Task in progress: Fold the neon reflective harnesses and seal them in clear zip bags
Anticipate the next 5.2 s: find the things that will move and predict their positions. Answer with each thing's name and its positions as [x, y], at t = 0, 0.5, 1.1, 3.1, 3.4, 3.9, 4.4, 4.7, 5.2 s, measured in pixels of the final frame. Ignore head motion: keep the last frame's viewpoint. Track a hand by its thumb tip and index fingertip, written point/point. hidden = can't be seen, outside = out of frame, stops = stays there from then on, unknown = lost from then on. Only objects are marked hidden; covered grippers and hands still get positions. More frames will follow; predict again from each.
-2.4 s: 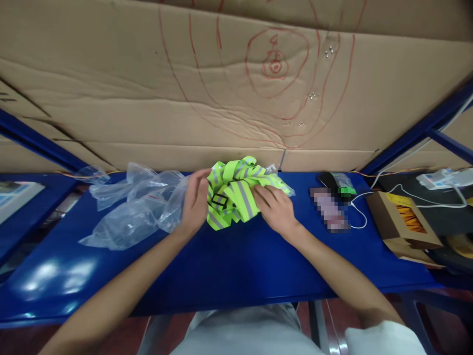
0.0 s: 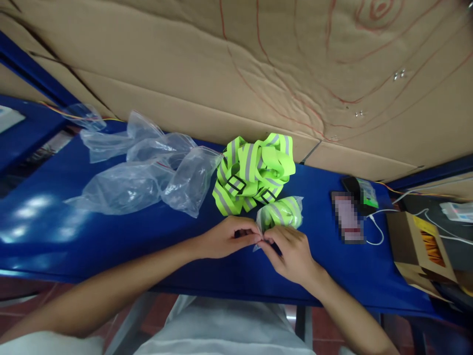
rolled neon reflective harness with black buckle: [282, 215] [281, 215] [282, 213] [275, 226] [275, 224] [231, 152] [261, 152] [260, 156] [260, 156]
clear zip bag: [279, 218] [278, 219] [278, 216] [294, 225] [299, 227] [304, 220] [282, 254] [279, 267] [279, 275]
clear zip bag: [120, 188] [120, 188] [120, 188] [120, 188] [120, 188] [120, 188] [120, 188] [120, 188] [71, 203]
left hand: [262, 239]/[259, 245] [265, 241]/[261, 241] [262, 235]/[269, 229] unknown
right hand: [261, 242]/[266, 244] [267, 243]/[264, 247] [269, 241]/[267, 244] [332, 212]/[319, 212] [351, 217]/[337, 218] [330, 204]/[319, 208] [295, 212]/[295, 220] [286, 222]/[285, 223] [272, 227]/[268, 222]

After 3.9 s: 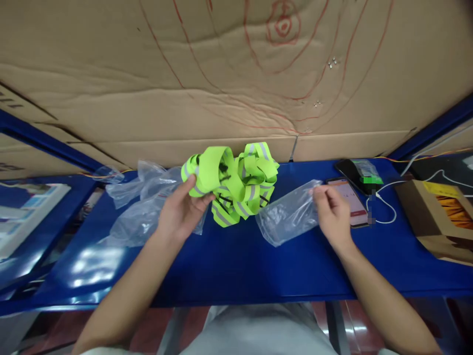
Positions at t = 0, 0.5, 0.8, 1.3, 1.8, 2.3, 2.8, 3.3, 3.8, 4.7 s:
rolled neon reflective harness with black buckle: [209, 171] [242, 162] [241, 166] stops
clear zip bag: [290, 213] [279, 249] [275, 261] [282, 270] [280, 276] [278, 268] [260, 261] [223, 269] [225, 266] [159, 188]
clear zip bag: [135, 224] [135, 224] [135, 224] [99, 240] [135, 201] [196, 223] [192, 235] [195, 248] [223, 253] [159, 186]
clear zip bag: [197, 219] [197, 219] [197, 219] [197, 219] [197, 219] [200, 227] [193, 239] [196, 252] [222, 257] [159, 188]
left hand: [199, 172]/[202, 169] [239, 154]/[230, 141] [209, 181]/[202, 164] [170, 210]/[165, 187] [130, 185]/[112, 167] [215, 202]/[213, 186] [213, 228]/[196, 204] [203, 257]/[187, 229] [217, 266]/[225, 236] [184, 178]/[171, 171]
right hand: [312, 192]/[307, 199] [289, 208]/[292, 216] [280, 220]/[281, 220] [270, 228]/[266, 223] [253, 267]/[243, 241] [255, 253]/[257, 246] [257, 294]/[245, 251] [214, 284]/[214, 276] [250, 259]/[254, 264] [248, 250]/[248, 253]

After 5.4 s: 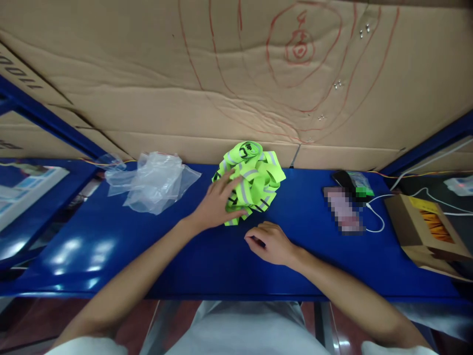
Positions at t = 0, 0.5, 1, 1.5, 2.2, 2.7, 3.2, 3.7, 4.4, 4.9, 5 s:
rolled neon reflective harness with black buckle: [248, 166] [243, 182] [245, 182] [243, 209] [257, 236] [255, 231] [249, 233] [268, 224] [276, 235] [262, 238] [258, 231]
left hand: [243, 207]/[240, 179] [239, 207]/[243, 199] [234, 173]/[232, 160] [231, 197]/[229, 187] [250, 217]/[250, 210] [246, 222]/[251, 209] [237, 246]/[243, 212] [250, 234]/[237, 199] [267, 281]/[271, 254] [251, 254]/[254, 246] [249, 250]/[255, 237]
right hand: [249, 239]/[248, 241] [261, 220]/[260, 205] [255, 223]/[255, 209] [259, 231]/[271, 197] [257, 254]/[257, 244] [308, 203]/[288, 202] [256, 251]/[262, 244] [290, 198]/[287, 203] [274, 211]/[274, 215] unknown

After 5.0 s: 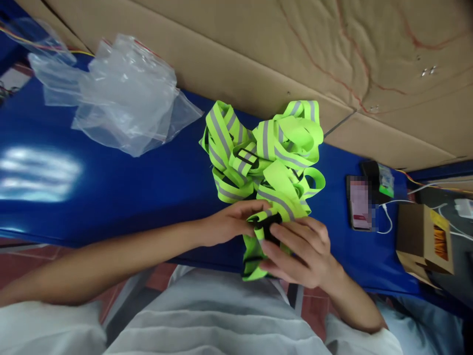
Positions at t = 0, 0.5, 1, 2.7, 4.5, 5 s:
rolled neon reflective harness with black buckle: [279, 217] [275, 215] [285, 218] [321, 225] hidden hidden
left hand: [262, 237]/[271, 221] [258, 222]/[260, 224] [271, 250]/[290, 210] [223, 200]/[231, 167] unknown
right hand: [275, 257]/[274, 242] [278, 242]/[283, 201] [290, 235]/[290, 208] [455, 245]/[429, 200] unknown

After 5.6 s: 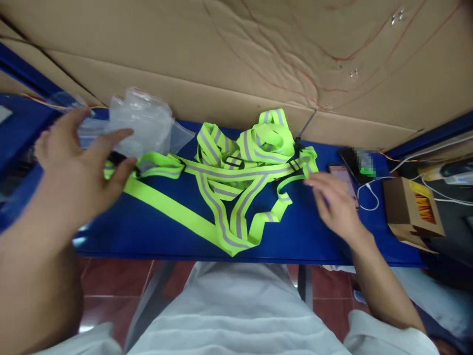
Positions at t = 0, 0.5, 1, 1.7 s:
rolled neon reflective harness with black buckle: [225, 197] [217, 196] [209, 195] [209, 202]
left hand: [141, 157]/[130, 129] [228, 238]/[233, 241] [163, 218]/[171, 219] [174, 249]/[180, 238]
right hand: [316, 194]/[304, 180] [304, 211]/[285, 201] [304, 215]/[300, 215] [318, 227]/[311, 217]

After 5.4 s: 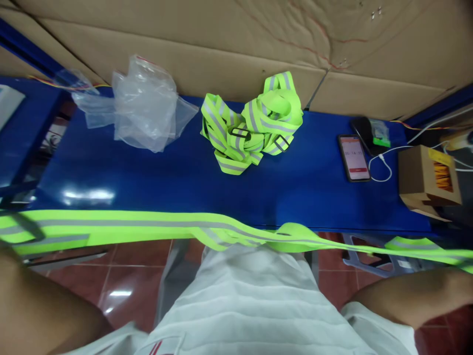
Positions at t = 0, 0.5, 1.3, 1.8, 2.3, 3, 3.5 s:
rolled neon reflective harness with black buckle: hidden hidden [262, 193] [263, 198] [260, 194] [273, 201] [274, 193]

